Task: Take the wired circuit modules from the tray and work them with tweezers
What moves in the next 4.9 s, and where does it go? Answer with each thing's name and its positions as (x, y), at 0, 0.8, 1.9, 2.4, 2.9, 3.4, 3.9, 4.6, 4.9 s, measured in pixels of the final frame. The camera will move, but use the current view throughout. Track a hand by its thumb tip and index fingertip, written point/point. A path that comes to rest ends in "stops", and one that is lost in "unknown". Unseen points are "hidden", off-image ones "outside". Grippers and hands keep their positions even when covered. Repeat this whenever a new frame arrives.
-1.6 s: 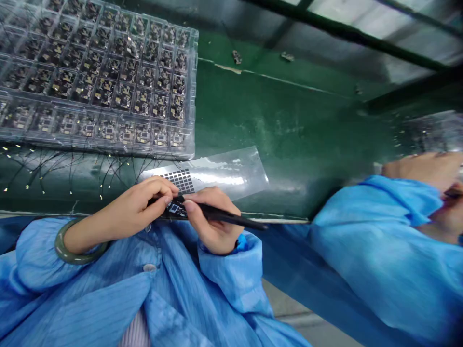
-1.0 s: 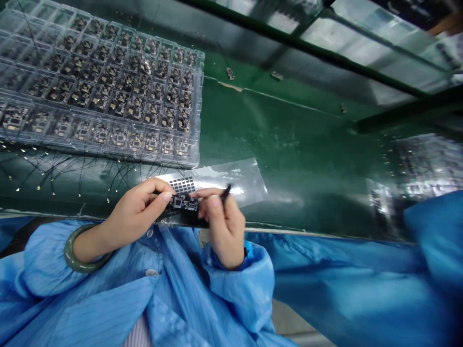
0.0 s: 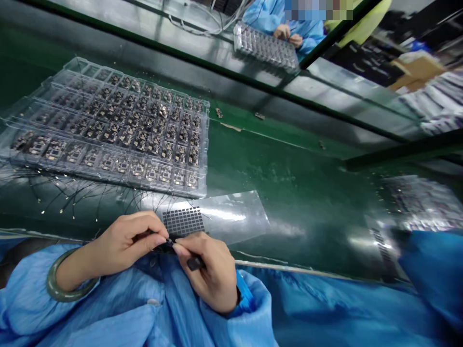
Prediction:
black tweezers: (192, 262) (195, 41) (150, 48) (130, 64) outside (227, 191) (223, 223) (223, 228) (220, 223)
wired circuit module: (169, 246) (152, 67) hidden hidden hidden hidden hidden hidden hidden
wired circuit module: (218, 113) (218, 113) (218, 113) (115, 56) outside (183, 196) (186, 203) (182, 208) (181, 208)
left hand: (160, 235)/(166, 241) (108, 174)/(97, 139) (97, 159)/(99, 146) (99, 159)/(101, 145) (97, 158)/(97, 144) (173, 202)/(176, 182) (183, 212)/(184, 205) (183, 211)/(185, 190) (183, 207)/(183, 205)
right hand: (176, 248)/(174, 248) (157, 69)/(154, 65) (144, 54)/(151, 62) (127, 81)/(133, 77) (179, 27)/(183, 21) (179, 189)/(185, 187) (192, 218)/(190, 208) (197, 215)/(200, 205) (195, 213)/(196, 207)

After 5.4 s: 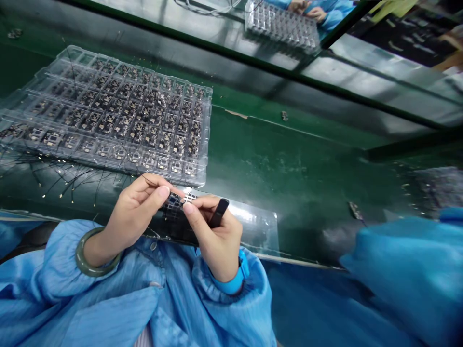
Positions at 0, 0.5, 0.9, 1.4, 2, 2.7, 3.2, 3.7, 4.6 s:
black tweezers: (218, 214) (238, 222) (249, 224) (243, 232) (243, 232) (252, 234) (232, 219) (235, 222) (235, 231)
wired circuit module: (177, 201) (185, 214) (192, 231) (192, 235) (192, 235) (192, 233) (189, 227) stops
left hand: (168, 187)/(171, 190) (171, 196)/(172, 198) (188, 214)/(190, 220) (192, 220)/(190, 224) (191, 221)/(189, 224) (193, 220)/(190, 224) (190, 215)/(185, 224) stops
right hand: (185, 205)/(186, 209) (217, 208)/(206, 213) (247, 214)/(243, 217) (218, 223)/(225, 225) (220, 222)/(225, 226) (240, 220)/(241, 219) (211, 210)/(217, 206) (211, 211)/(216, 207) (206, 217)/(212, 216)

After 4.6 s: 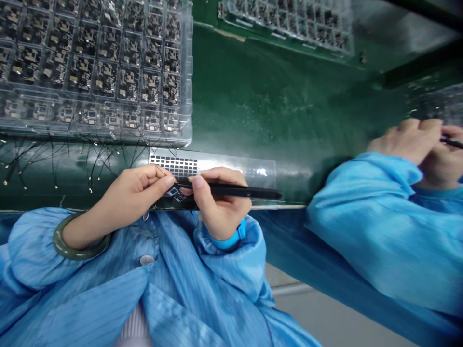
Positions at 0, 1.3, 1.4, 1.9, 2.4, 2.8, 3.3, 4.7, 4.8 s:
black tweezers: (230, 190) (196, 211) (194, 211) (178, 211) (148, 206) hidden hidden (254, 169) (251, 168)
wired circuit module: (176, 193) (161, 194) (160, 196) (144, 197) (114, 198) outside hidden hidden hidden
left hand: (178, 178)/(174, 189) (154, 185)/(155, 179) (151, 190)/(157, 189) (131, 188)/(142, 181) (101, 188)/(116, 192) (49, 173)/(65, 133) (6, 139)/(29, 137) (171, 206)/(181, 199) (172, 206)/(180, 197)
right hand: (194, 179)/(200, 176) (169, 194)/(169, 198) (166, 196)/(167, 201) (150, 201)/(144, 199) (114, 207)/(108, 207) (8, 116)/outside outside (232, 158)/(236, 156) (231, 157)/(234, 158)

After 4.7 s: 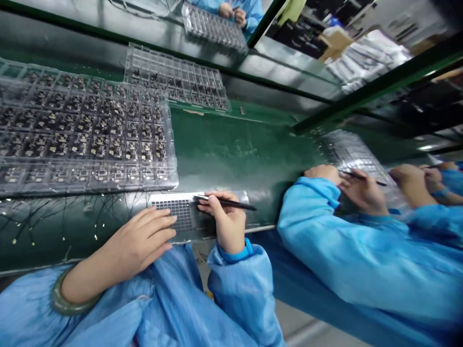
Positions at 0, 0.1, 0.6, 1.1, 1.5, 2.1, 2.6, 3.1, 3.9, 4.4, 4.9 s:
black tweezers: (226, 202) (224, 203) (222, 203) (228, 220) (228, 219) (228, 219) (254, 202) (235, 185) (221, 185) (222, 184) (215, 178)
left hand: (168, 243)/(176, 235) (169, 242)/(174, 234) (178, 243)/(185, 231) (179, 242)/(186, 231) (178, 241)/(187, 230) (178, 242)/(187, 230) (178, 242)/(187, 230) (116, 201)/(122, 191) (27, 187)/(30, 181) outside outside
right hand: (210, 196)/(212, 194) (208, 195)/(211, 195) (204, 197)/(208, 199) (206, 218)/(209, 216) (207, 216)/(210, 215) (206, 217)/(209, 210) (240, 193)/(242, 190) (219, 177)/(221, 175) (201, 179)/(205, 177) (205, 178)/(206, 176) (198, 173)/(199, 173)

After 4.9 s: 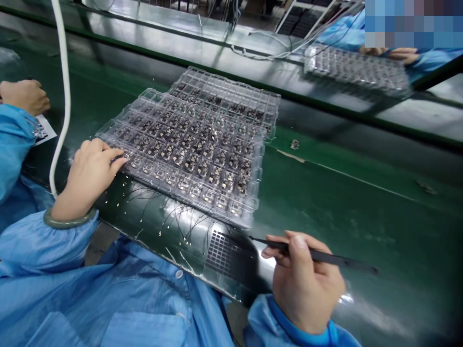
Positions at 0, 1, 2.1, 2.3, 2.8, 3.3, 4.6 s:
black tweezers: (317, 255) (307, 257) (286, 247) (278, 245) (277, 241) (269, 242) (224, 236)
wired circuit module: (120, 158) (123, 157) (121, 155) (124, 156) (122, 156) (114, 156) (189, 228)
left hand: (124, 159)/(121, 153) (125, 155)/(121, 157) (119, 152)/(117, 152) (124, 157)/(119, 154) (120, 158)/(120, 151) (117, 161)/(120, 155) (176, 221)/(180, 220)
right hand: (291, 236)/(289, 234) (295, 239)/(286, 237) (274, 230)/(269, 231) (264, 231)/(262, 230) (260, 226)/(256, 226) (249, 227)/(246, 227) (197, 226)/(197, 232)

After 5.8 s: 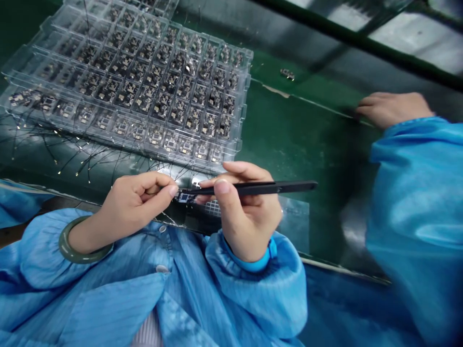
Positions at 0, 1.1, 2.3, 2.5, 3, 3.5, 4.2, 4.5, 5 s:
black tweezers: (250, 189) (246, 192) (220, 205) (221, 219) (206, 237) (194, 257) (91, 129) (66, 99) (205, 144)
wired circuit module: (187, 198) (185, 200) (185, 196) (185, 202) (177, 210) (160, 218) hidden hidden hidden
left hand: (175, 191)/(173, 198) (172, 190)/(170, 195) (172, 189)/(172, 194) (173, 195)/(171, 199) (165, 200)/(175, 203) (156, 204)/(158, 212) (89, 138)/(93, 125) (83, 138)/(88, 130) (40, 109)/(35, 99)
right hand: (217, 179)/(227, 165) (210, 186)/(222, 171) (202, 194)/(199, 191) (193, 202)/(191, 204) (184, 213)/(182, 216) (163, 230)/(158, 221) (67, 72)/(78, 85) (62, 85)/(84, 92) (211, 146)/(206, 125)

